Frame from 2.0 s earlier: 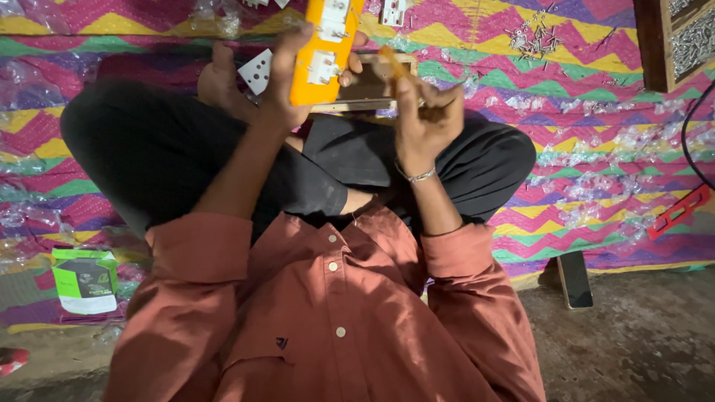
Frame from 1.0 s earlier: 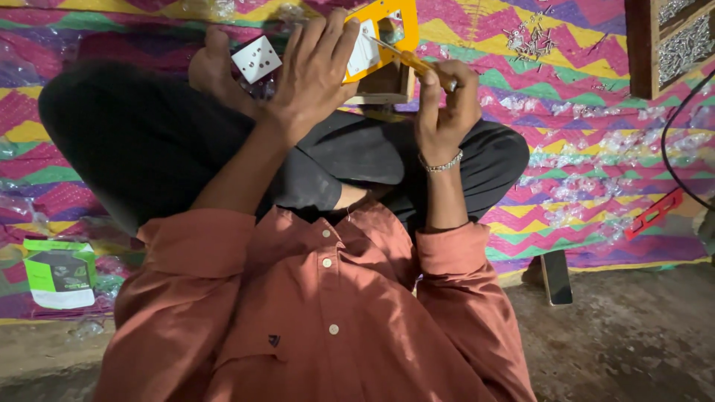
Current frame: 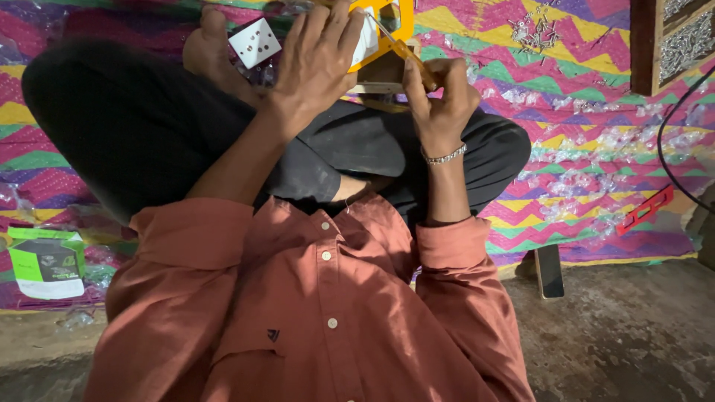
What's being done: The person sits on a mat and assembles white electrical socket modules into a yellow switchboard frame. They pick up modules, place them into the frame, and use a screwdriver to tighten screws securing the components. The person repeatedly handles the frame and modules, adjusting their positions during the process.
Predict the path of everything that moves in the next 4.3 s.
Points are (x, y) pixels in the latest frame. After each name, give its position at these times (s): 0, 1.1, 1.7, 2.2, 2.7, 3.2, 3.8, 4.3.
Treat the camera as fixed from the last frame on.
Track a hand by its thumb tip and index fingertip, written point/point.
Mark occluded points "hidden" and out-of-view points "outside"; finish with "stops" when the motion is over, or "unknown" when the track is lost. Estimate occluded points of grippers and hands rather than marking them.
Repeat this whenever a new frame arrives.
yellow switchboard frame with white modules: (353, 36) (362, 55) (371, 59) (371, 60) (373, 58) stops
yellow-handled screwdriver: (402, 49) (406, 78) (413, 63) (409, 61) (415, 68) (413, 71) (415, 64) (416, 64)
left hand: (348, 68)/(353, 10) (348, 78)/(365, 32) (345, 77)/(363, 33) (346, 71)/(365, 39) (347, 75)/(365, 36) stops
right hand: (413, 61)/(432, 71) (410, 94)/(417, 80) (429, 86)/(427, 64) (427, 76)/(428, 62) (421, 83)/(427, 67) (417, 82)/(424, 69) (419, 75)/(430, 70) (412, 74)/(420, 52)

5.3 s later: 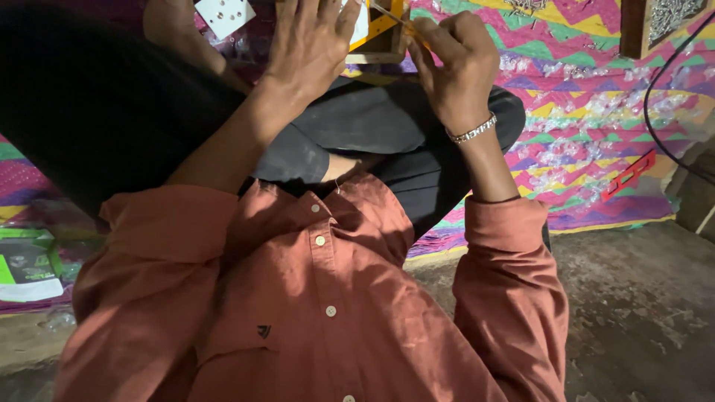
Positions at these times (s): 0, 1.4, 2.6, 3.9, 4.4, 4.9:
yellow switchboard frame with white modules: (357, 18) (359, 19) (356, 18) (356, 14) outside outside
yellow-handled screwdriver: (411, 29) (408, 20) (400, 16) (411, 17) outside outside
left hand: (331, 31)/outside (334, 31)/outside (337, 32)/outside (338, 30)/outside (334, 4)/outside outside
right hand: (411, 38)/(420, 23) (404, 24)/(420, 20) (408, 28)/(416, 27) (414, 7)/(411, 32) outside outside

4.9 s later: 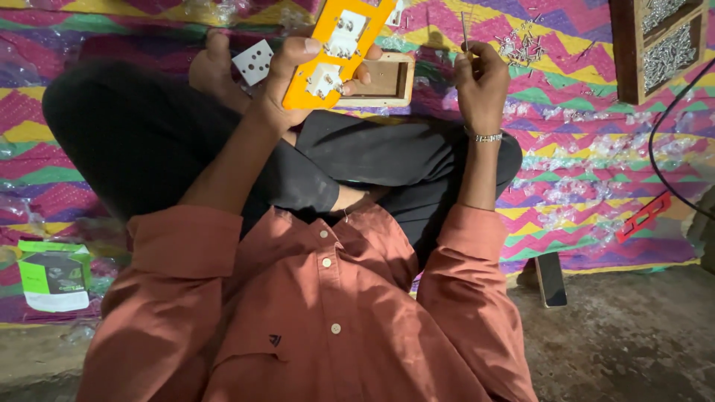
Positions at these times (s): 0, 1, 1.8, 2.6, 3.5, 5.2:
yellow switchboard frame with white modules: (342, 42) (353, 58) (357, 75) (362, 106) (364, 110) (366, 112)
yellow-handled screwdriver: (467, 53) hidden (378, 110) (372, 149) (373, 154) (374, 155)
left hand: (312, 45)/(362, 33) (343, 82)/(355, 16) (363, 81)/(346, 52) (367, 108)/(350, 99) (367, 116)/(349, 105) (371, 116)/(361, 98)
right hand: (462, 56)/(464, 48) (437, 68)/(439, 63) (384, 113)/(385, 113) (384, 146)/(370, 162) (381, 153)/(371, 166) (383, 156)/(373, 159)

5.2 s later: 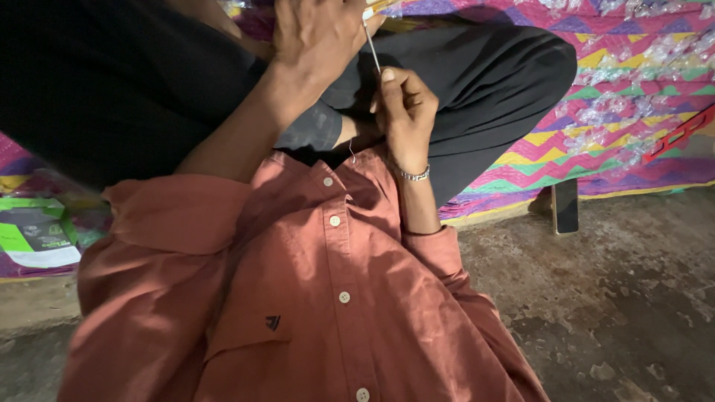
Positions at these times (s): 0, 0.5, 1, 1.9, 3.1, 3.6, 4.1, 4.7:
yellow switchboard frame with white modules: (368, 11) (366, 9) (364, 8) (346, 26) outside outside outside outside
yellow-handled screwdriver: (380, 74) (381, 73) (404, 40) outside outside hidden hidden outside
right hand: (391, 75)/(378, 79) (377, 77)/(381, 81) (385, 34)/(382, 42) (364, 5)/outside outside unknown

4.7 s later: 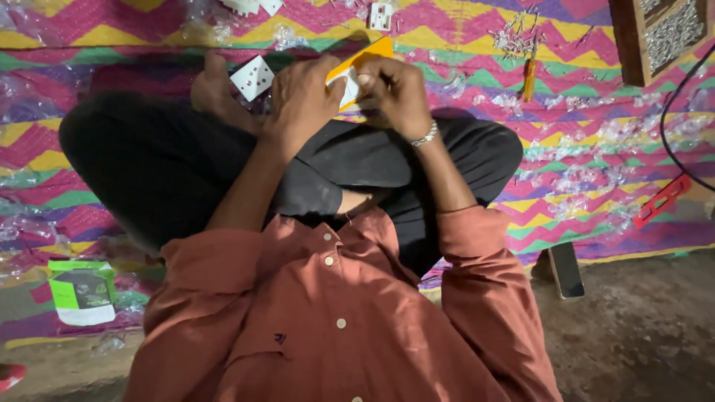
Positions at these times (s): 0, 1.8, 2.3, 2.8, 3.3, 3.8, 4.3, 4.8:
yellow switchboard frame with white modules: (344, 85) (347, 81) (318, 75) (295, 74) (320, 76) (328, 82) (298, 59) (265, 66)
shallow empty wooden box: (362, 85) (362, 85) (362, 85) (362, 85) (362, 85) (362, 85) (362, 85) (333, 85)
left hand: (344, 79)/(337, 64) (328, 62)/(327, 73) (246, 21)/(264, 24) (285, 80)/(320, 82) (312, 78)/(339, 89) (325, 76)/(343, 92) (260, 49)/(270, 45) (225, 40)/(244, 21)

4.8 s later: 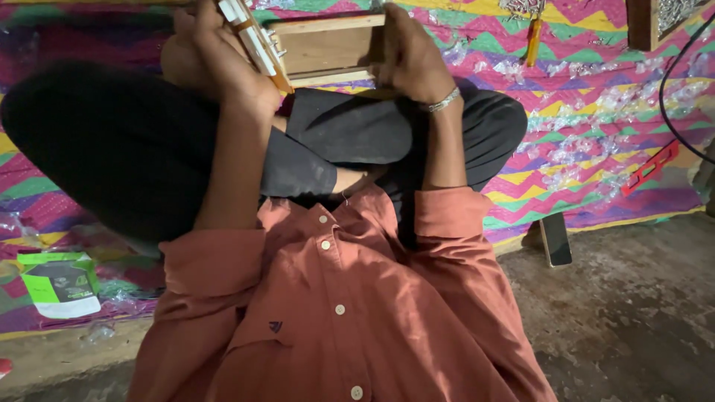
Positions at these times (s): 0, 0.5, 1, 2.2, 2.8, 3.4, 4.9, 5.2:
yellow switchboard frame with white modules: (246, 27) (245, 19) outside (306, 18) (321, 31) (324, 39) (297, 29) (301, 28)
left hand: outside outside outside outside (319, 18)/(344, 34) (319, 16)/(349, 37) (292, 17)/(328, 17) (301, 20)/(330, 28)

